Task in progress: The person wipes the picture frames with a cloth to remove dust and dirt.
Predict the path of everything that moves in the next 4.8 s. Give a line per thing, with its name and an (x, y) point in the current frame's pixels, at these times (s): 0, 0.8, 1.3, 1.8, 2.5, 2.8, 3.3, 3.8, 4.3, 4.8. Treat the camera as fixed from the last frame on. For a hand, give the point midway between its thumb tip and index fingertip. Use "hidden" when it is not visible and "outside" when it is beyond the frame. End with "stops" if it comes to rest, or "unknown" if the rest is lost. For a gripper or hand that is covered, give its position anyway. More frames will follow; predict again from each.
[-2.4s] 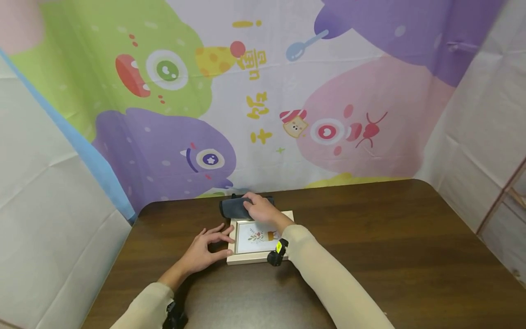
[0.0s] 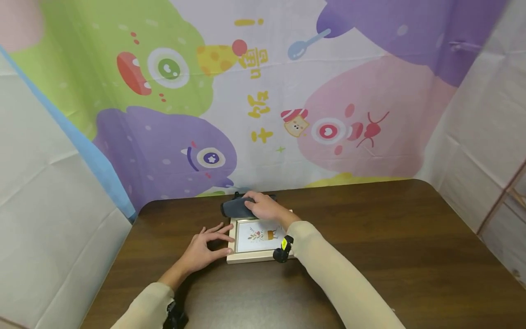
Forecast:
dark gray cloth: (241, 207) (242, 207) (260, 205) (274, 202) (280, 194) (283, 192) (291, 196) (298, 205) (299, 227) (295, 257)
right hand: (241, 198) (244, 198) (263, 195) (276, 194) (281, 183) (283, 180) (292, 183) (300, 188) (299, 210) (293, 240)

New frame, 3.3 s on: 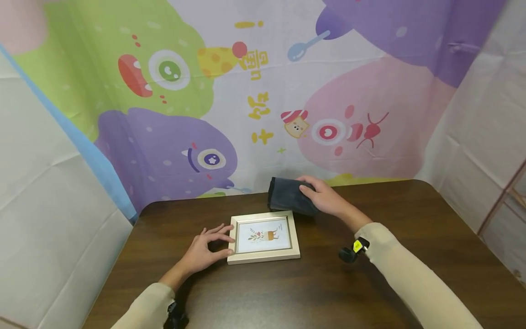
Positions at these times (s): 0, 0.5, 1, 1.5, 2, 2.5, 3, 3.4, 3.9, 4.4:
dark gray cloth: (292, 196) (299, 206) (299, 228) (295, 257) (293, 287) (299, 297) stops
right hand: (292, 183) (300, 189) (299, 211) (293, 241) (288, 281) (293, 311) (292, 316) (298, 318) (304, 297) (309, 273)

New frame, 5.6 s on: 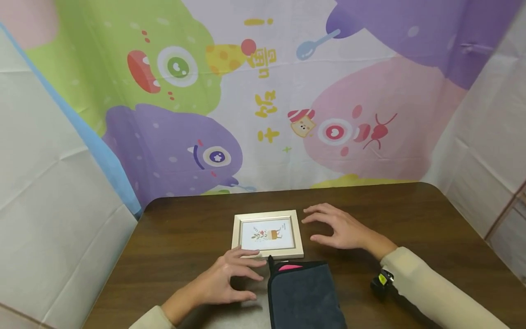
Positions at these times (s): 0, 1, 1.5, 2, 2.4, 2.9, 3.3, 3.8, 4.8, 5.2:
dark gray cloth: (304, 298) (304, 298) (304, 298) (304, 298) (306, 297) (309, 296) (309, 296) (308, 296) (284, 295) (271, 290)
left hand: (257, 282) (296, 317) (300, 316) (301, 314) (301, 310) (299, 307) (300, 303) (296, 302) (269, 291) (257, 280)
right hand: (303, 228) (294, 237) stops

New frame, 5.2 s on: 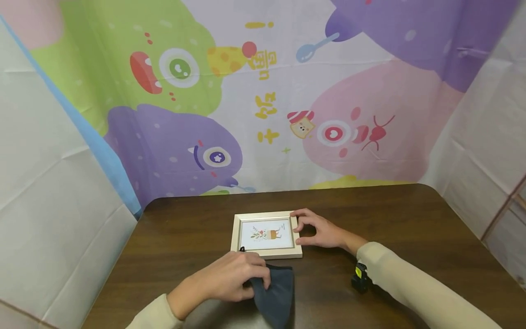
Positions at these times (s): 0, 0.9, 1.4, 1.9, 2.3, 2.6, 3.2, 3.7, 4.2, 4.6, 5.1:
dark gray cloth: (270, 289) (238, 249) (229, 222) (228, 204) (233, 206) (236, 210) (242, 222) (243, 223) (242, 229) (240, 234) (239, 242)
left hand: (256, 280) (226, 238) (220, 214) (218, 200) (223, 202) (226, 205) (233, 223) (235, 226) (233, 234) (232, 241) (231, 249)

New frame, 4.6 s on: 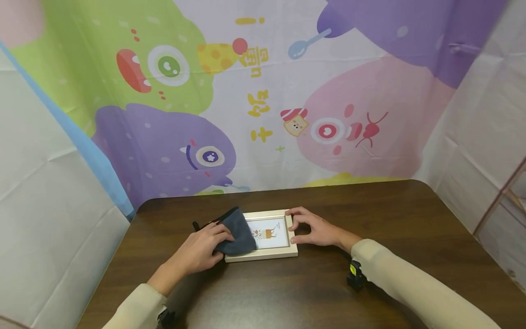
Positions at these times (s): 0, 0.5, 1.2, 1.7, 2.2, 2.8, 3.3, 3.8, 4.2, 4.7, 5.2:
dark gray cloth: (234, 234) (233, 242) (237, 227) (239, 216) (239, 217) (236, 232) (236, 244) (237, 233) (239, 218) (238, 215) (224, 209)
left hand: (226, 241) (225, 249) (229, 232) (231, 220) (230, 223) (229, 239) (227, 251) (229, 237) (229, 223) (229, 217) (216, 209)

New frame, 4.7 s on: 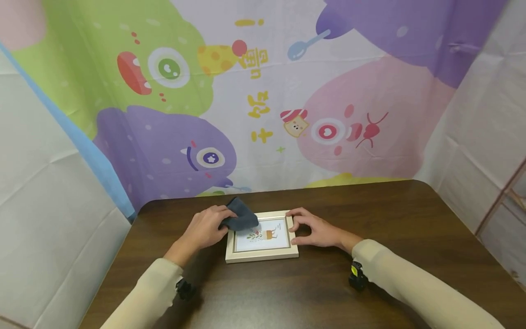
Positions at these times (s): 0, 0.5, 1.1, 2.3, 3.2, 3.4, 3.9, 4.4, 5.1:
dark gray cloth: (238, 216) (225, 210) (222, 211) (225, 216) (222, 227) (222, 227) (220, 228) (218, 242) (216, 245)
left hand: (229, 218) (216, 211) (216, 212) (223, 218) (227, 235) (225, 233) (220, 232) (217, 249) (216, 248)

